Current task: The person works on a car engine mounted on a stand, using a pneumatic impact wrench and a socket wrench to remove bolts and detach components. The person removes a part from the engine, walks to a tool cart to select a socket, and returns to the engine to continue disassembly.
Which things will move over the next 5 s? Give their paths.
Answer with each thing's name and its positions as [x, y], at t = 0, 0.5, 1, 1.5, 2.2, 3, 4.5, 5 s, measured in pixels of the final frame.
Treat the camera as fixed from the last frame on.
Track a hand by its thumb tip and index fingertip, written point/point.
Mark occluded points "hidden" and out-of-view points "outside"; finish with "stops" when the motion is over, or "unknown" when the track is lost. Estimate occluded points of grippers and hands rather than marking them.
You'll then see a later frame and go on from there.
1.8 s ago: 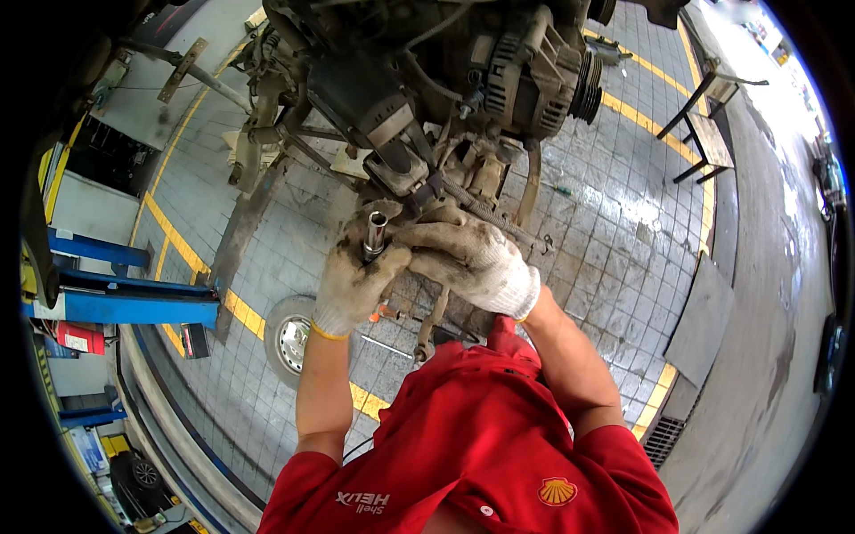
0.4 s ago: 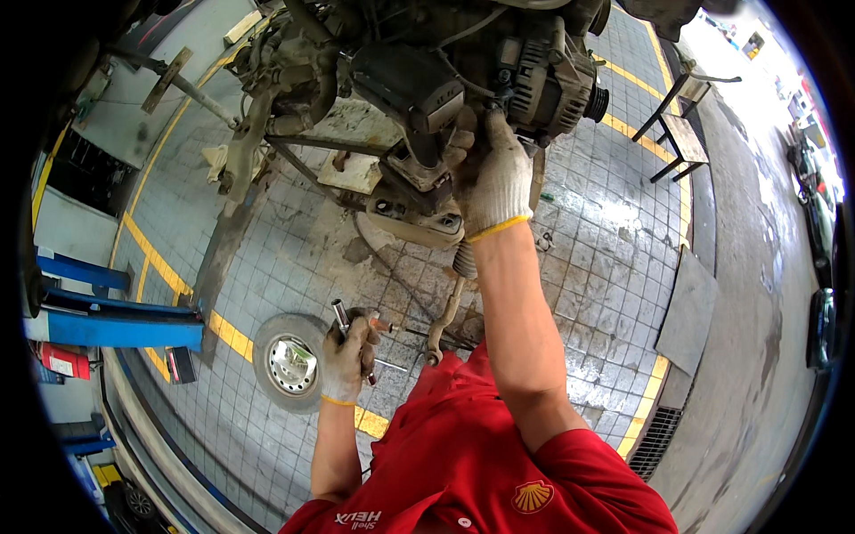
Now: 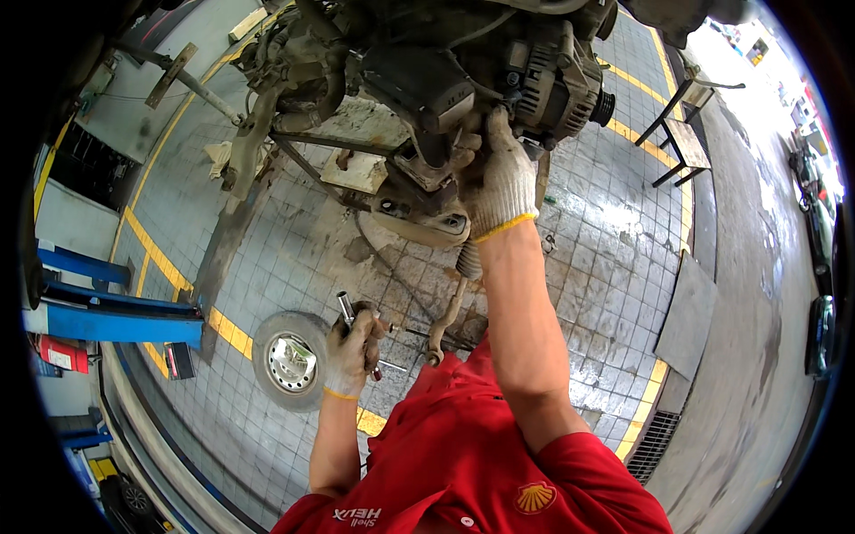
right hand: [501, 112]/[486, 114] [506, 111]/[491, 110] [506, 111]/[493, 106] [507, 115]/[493, 114] [506, 118]/[486, 115] [505, 120]/[491, 113] [516, 120]/[528, 109] [528, 127]/[531, 110]

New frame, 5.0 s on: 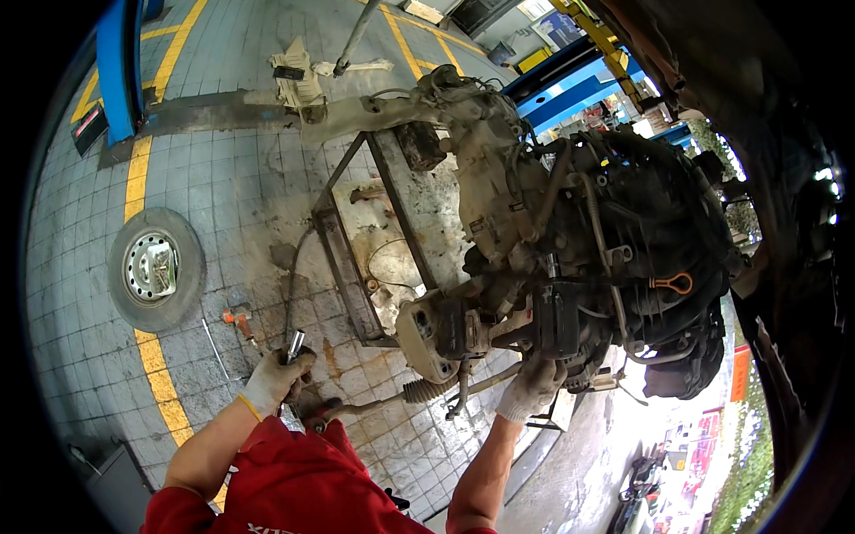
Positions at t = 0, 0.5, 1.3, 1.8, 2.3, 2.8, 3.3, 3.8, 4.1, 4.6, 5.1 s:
chrome extension bar with sockets: [291, 358] [283, 354] [275, 351] [273, 360] [284, 370] stops
left hand: [312, 357]/[307, 367] [301, 351]/[296, 363] [293, 348]/[291, 361] [289, 353]/[287, 361] [302, 359]/[303, 365] [298, 362]/[297, 372] [301, 363]/[300, 371] [304, 362]/[303, 368] [308, 362]/[309, 370] [303, 365]/[301, 380] [303, 366]/[302, 375]

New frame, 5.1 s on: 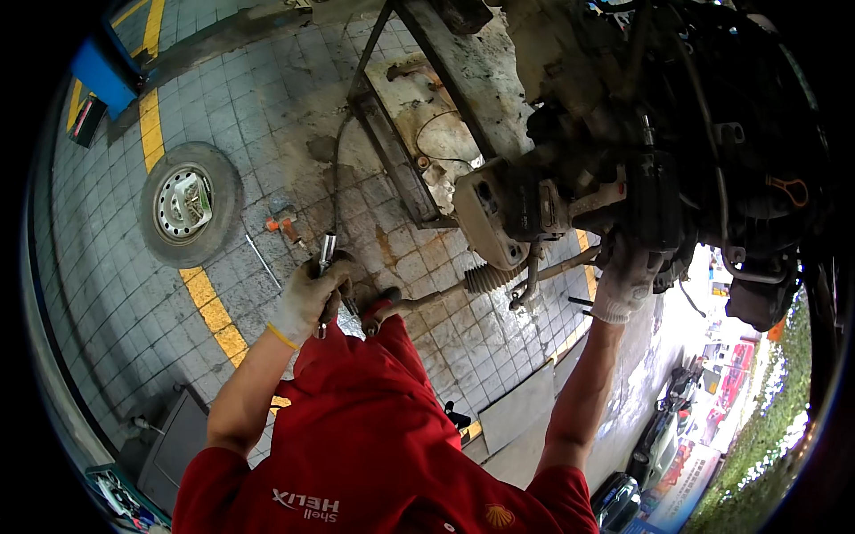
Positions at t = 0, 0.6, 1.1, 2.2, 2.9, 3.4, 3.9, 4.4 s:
chrome extension bar with sockets: [325, 278] [323, 279] [309, 274] [236, 306] [181, 335] [116, 337] [109, 313] [143, 309]
left hand: [344, 265]/[345, 276] [342, 265]/[343, 274] [324, 256]/[328, 266] [224, 271]/[235, 270] [165, 300]/[175, 298] [97, 308]/[104, 302] [91, 285]/[99, 280] [129, 275]/[137, 275]

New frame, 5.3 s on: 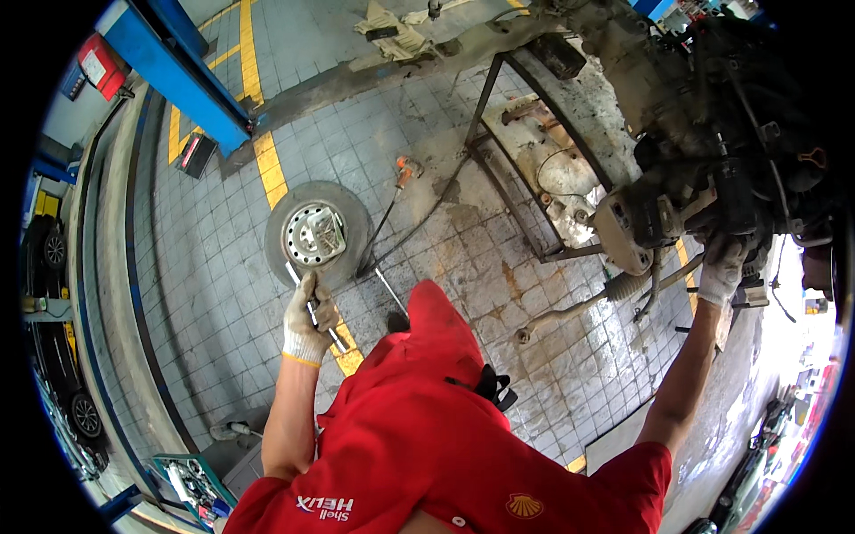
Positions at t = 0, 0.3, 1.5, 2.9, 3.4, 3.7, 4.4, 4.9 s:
chrome extension bar with sockets: [314, 308] [314, 302] [349, 287] [509, 384] [611, 438] [652, 418] [750, 355] [781, 275]
long bent metal sway bar: hidden hidden hidden hidden hidden hidden [793, 320] [799, 275]
left hand: [304, 275]/[316, 276] [303, 270]/[310, 276] [343, 254]/[352, 256] [514, 338]/[531, 361] [630, 409]/[623, 428] [669, 393]/[658, 414] [750, 360]/[749, 352] [779, 281]/[777, 275]
right hand: [718, 241]/[729, 228] [716, 237]/[728, 235] [729, 237]/[715, 221] [558, 407]/[537, 399] [626, 456]/[618, 449] [661, 439]/[654, 431] [690, 430]/[683, 426] [737, 368]/[732, 366]

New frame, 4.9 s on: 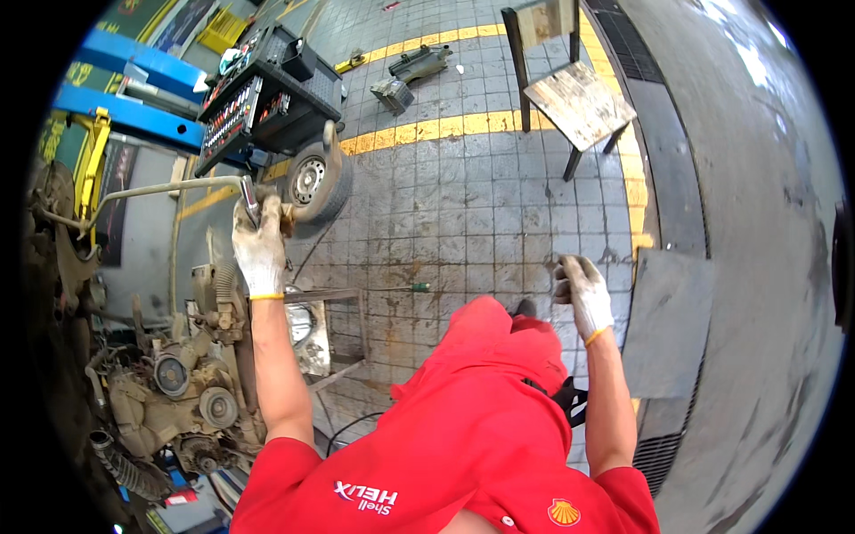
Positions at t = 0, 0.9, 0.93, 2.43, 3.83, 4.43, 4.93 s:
chrome extension bar with sockets: [252, 208] [268, 235] [265, 248] [368, 62] [357, 8] [293, 27] [269, 44]
left hand: [274, 199]/[273, 194] [279, 211]/[278, 221] [277, 228]/[277, 234] [377, 55]/[372, 64] [358, 5]/[362, 8] [291, 26]/[293, 28] [269, 44]/[271, 44]
right hand: [569, 260]/[560, 262] [388, 127]/[394, 136] [385, 127]/[391, 135] outside/[465, 5] outside outside [271, 27]/[274, 27]

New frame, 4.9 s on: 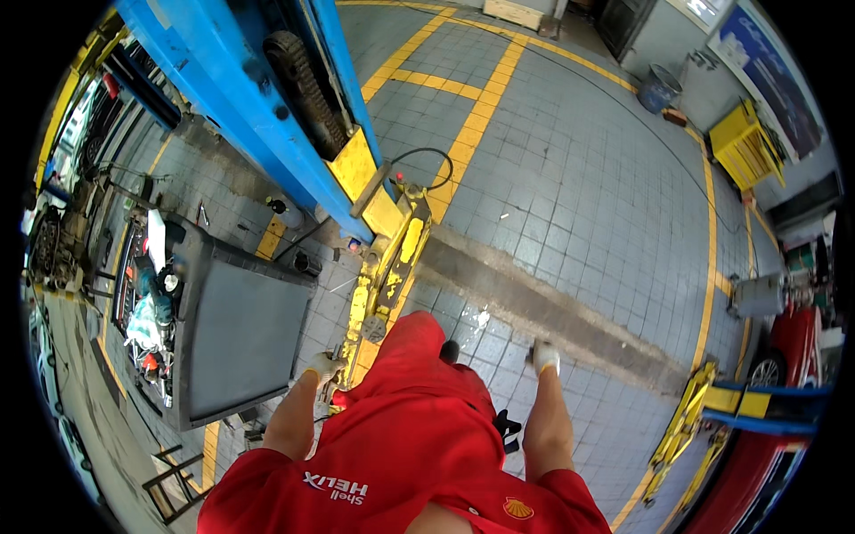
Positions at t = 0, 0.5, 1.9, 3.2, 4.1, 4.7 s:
chrome extension bar with sockets: [329, 364] hidden [377, 118] [473, 69] [556, 141] [555, 354]
black air hose: [438, 155] [438, 155] [350, 119] [376, 136] hidden hidden
left hand: [349, 358]/[343, 364] [400, 241]/[390, 255] [375, 110]/[383, 119] [461, 75]/[470, 78] [567, 163]/[557, 149] [571, 386]/[553, 376]
right hand: [534, 341]/[531, 347] [537, 235]/[536, 243] [318, 74]/[317, 78] [316, 104]/[311, 107] [413, 164]/[411, 162] [458, 397]/[461, 400]

